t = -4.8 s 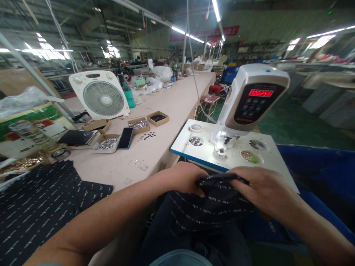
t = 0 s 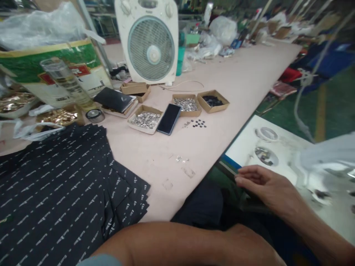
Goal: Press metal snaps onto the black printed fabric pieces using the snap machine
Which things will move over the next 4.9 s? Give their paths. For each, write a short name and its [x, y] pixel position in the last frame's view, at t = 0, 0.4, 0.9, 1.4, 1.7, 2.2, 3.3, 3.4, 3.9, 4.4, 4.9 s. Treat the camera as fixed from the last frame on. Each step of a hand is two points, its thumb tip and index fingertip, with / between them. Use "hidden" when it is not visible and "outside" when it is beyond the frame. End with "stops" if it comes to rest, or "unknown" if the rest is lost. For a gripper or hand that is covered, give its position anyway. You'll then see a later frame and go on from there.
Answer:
black printed fabric piece: [258, 229] outside outside outside outside outside outside outside outside outside outside
small metal snap: [237, 174] outside outside outside outside hidden hidden hidden hidden hidden hidden
right hand: [234, 176]/[237, 173] outside outside outside outside outside outside outside outside outside outside

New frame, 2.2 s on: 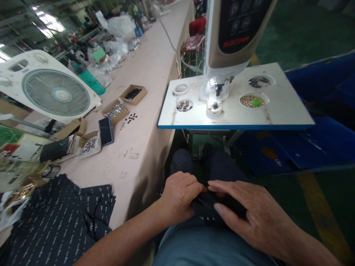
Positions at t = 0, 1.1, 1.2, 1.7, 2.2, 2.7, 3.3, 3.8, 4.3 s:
black printed fabric piece: [208, 208] [210, 197] [210, 198] [210, 201] [210, 205] [207, 208] [207, 210] [207, 208] [214, 205]
left hand: [203, 194]/[203, 194] [209, 201]/[204, 194] [208, 203]/[203, 197] [213, 209]/[207, 200] [212, 209]/[209, 201] [217, 203]/[205, 202] [215, 210]/[208, 201] [216, 202]/[209, 196] [212, 208]/[212, 201]
right hand: [218, 201]/[208, 184] [218, 197]/[202, 181] [216, 199]/[201, 183] [218, 197]/[202, 183] [221, 210]/[201, 187] [219, 199]/[205, 185] [218, 195]/[207, 181] [223, 196]/[210, 179] [229, 208]/[210, 189]

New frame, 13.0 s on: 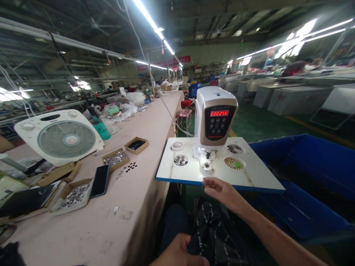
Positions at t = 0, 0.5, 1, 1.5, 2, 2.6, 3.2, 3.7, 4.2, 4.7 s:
black printed fabric piece: [214, 236] [204, 247] [208, 227] [216, 229] [211, 223] [210, 193] [214, 192] [217, 193] [217, 193] [212, 193]
left hand: [212, 265]/[209, 262] [207, 217]/[199, 213] [212, 203]/[205, 200] [215, 199]/[209, 197] [213, 196]/[209, 195] [207, 166]/[204, 167] [207, 164]/[204, 164] stops
right hand: [205, 189]/[203, 179] [213, 211]/[213, 215] [216, 202]/[218, 203] [216, 194]/[212, 194] [211, 189]/[215, 196] [209, 162]/[210, 167] [209, 161]/[210, 165] stops

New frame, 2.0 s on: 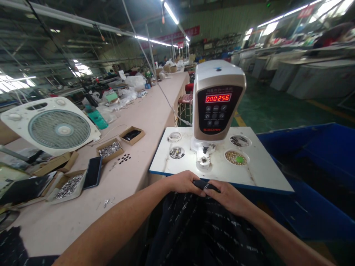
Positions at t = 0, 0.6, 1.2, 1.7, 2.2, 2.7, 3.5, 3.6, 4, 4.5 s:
black printed fabric piece: [200, 225] [203, 191] [208, 190] [211, 192] [211, 191] [207, 190] [206, 188] [208, 188] [208, 191] [208, 192]
left hand: [205, 198]/[202, 194] [203, 162]/[200, 163] [203, 159]/[201, 159] [205, 160]/[200, 159] [205, 160]/[200, 159] [205, 159]/[200, 159] [201, 160]/[197, 161] stops
right hand: [204, 188]/[208, 195] [205, 157]/[207, 162] [206, 155]/[207, 159] [206, 155]/[207, 157] [205, 154]/[207, 157] [204, 153]/[207, 157] [205, 154]/[207, 157] [206, 154]/[207, 158] [209, 153]/[207, 157] [209, 154]/[207, 156]

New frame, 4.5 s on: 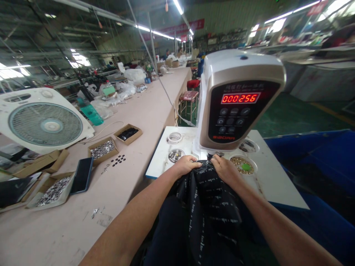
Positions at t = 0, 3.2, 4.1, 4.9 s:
left hand: [202, 165]/[198, 165] outside outside outside
right hand: [213, 160]/[209, 162] outside/[124, 250] [199, 255]/[207, 209] outside

